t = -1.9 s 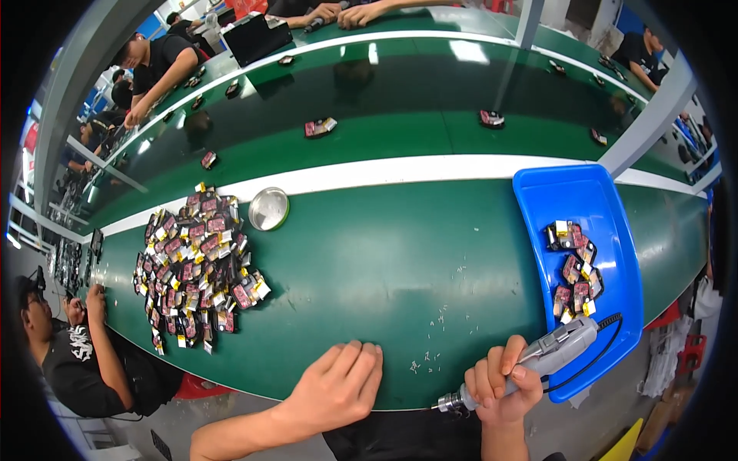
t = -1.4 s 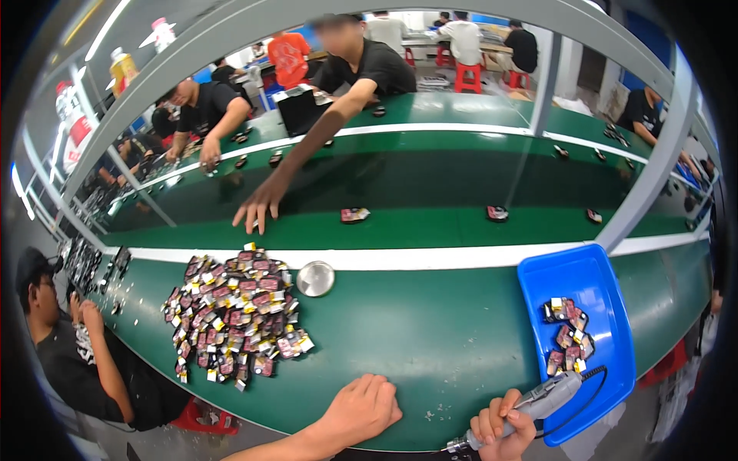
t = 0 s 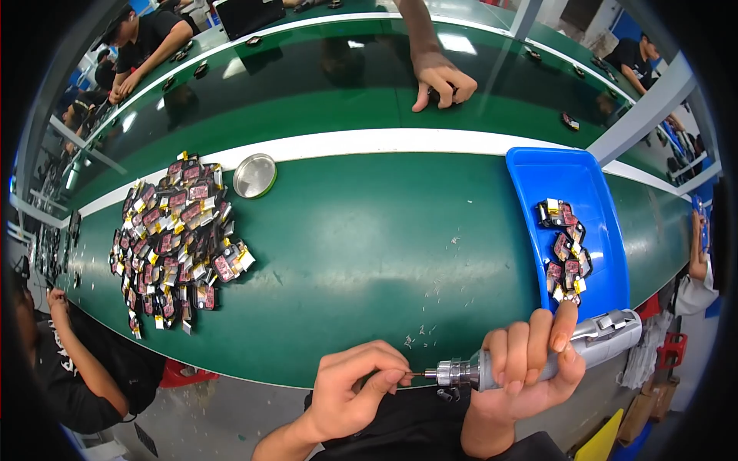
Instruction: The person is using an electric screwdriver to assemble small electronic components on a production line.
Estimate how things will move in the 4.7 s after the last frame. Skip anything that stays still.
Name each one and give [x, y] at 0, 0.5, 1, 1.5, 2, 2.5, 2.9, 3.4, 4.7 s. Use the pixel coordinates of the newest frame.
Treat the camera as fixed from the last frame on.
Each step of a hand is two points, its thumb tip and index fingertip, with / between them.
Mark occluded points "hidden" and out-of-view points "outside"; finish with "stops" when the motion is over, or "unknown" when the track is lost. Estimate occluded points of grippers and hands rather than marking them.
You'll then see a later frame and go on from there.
grey electric screwdriver: [542, 355] [562, 347] [618, 393] [625, 406] [627, 401] [642, 377] [601, 362] [562, 338] [581, 331]
blue plastic tray of components: [568, 242] [568, 242] [568, 242] [555, 254] [497, 135] [468, 7] stops
left hand: [402, 368]/[402, 374] [424, 373]/[426, 376] [519, 341]/[505, 318] [538, 288]/[521, 275] [458, 111]/[450, 112] [391, 62]/[395, 70] [409, 151]/[415, 144] [442, 242]/[454, 230] [440, 242]/[450, 225]
right hand: [575, 345]/[560, 343] [569, 344]/[560, 341] [626, 393]/[619, 393] [628, 407]/[618, 408] [627, 397]/[620, 398] [620, 377]/[616, 380] [606, 355]/[601, 354] [562, 328]/[556, 326] [581, 322]/[576, 322]

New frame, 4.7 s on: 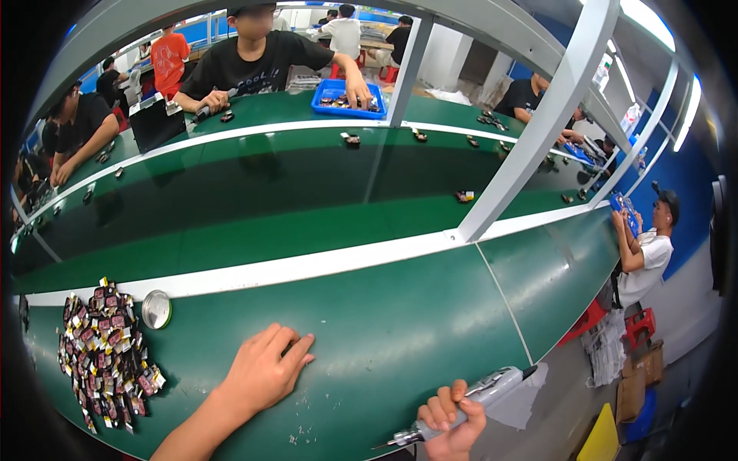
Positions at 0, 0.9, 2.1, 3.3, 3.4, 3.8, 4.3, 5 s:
grey electric screwdriver: [465, 405] hidden [474, 432] [512, 410] [503, 402] [491, 397] [487, 389] [497, 420]
small black and pink component: [465, 196] hidden [435, 391] [417, 403] [414, 402] [409, 400] [406, 404] [403, 405]
left hand: [306, 357]/[308, 344] [454, 208]/[453, 196] [377, 422]/[404, 401] [383, 435]/[394, 420] [379, 433]/[389, 420] [386, 432]/[392, 419] [384, 436]/[386, 423] [394, 438]/[390, 419]
right hand: [462, 398]/[458, 399] [499, 381]/[490, 385] [468, 435]/[463, 433] [527, 411]/[517, 407] [517, 401]/[507, 399] [501, 396]/[493, 398] [491, 391]/[484, 393] [528, 408]/[516, 411]

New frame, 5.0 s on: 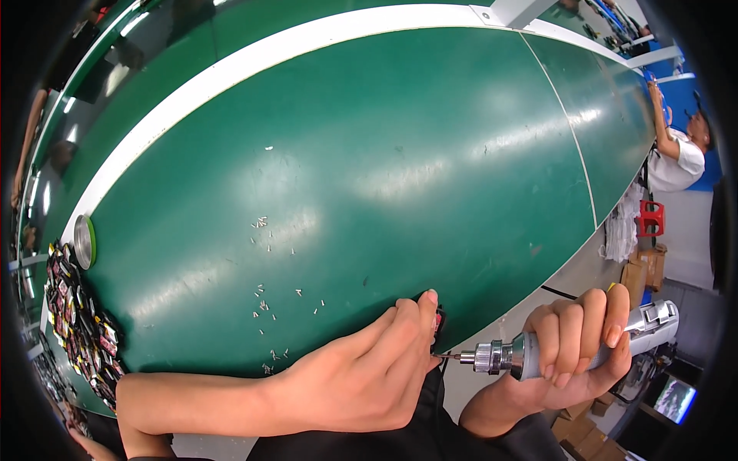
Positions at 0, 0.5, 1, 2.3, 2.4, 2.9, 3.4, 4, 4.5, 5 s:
grey electric screwdriver: [582, 343] [575, 343] [575, 341] [570, 336] [571, 337] [585, 322] [583, 321] [536, 335] [631, 337] [525, 255]
small black and pink component: [436, 322] [435, 322] [436, 323] [435, 322] [437, 322] [433, 323] [432, 324] hidden hidden [66, 344]
left hand: [418, 349]/[410, 318] [416, 346]/[412, 317] [415, 347]/[414, 320] [409, 343]/[414, 316] [410, 344]/[415, 316] [409, 349]/[407, 321] [409, 348]/[404, 323] [395, 364]/[412, 339] [364, 361]/[376, 332] [76, 348]/[58, 336]
right hand: [629, 336]/[612, 336] [619, 331]/[603, 333] [624, 327]/[606, 329] [616, 320]/[600, 323] [617, 320]/[599, 326] [624, 314]/[608, 311] [608, 325]/[591, 316] [459, 360]/[473, 353] [578, 372]/[579, 347] [567, 235]/[549, 232]

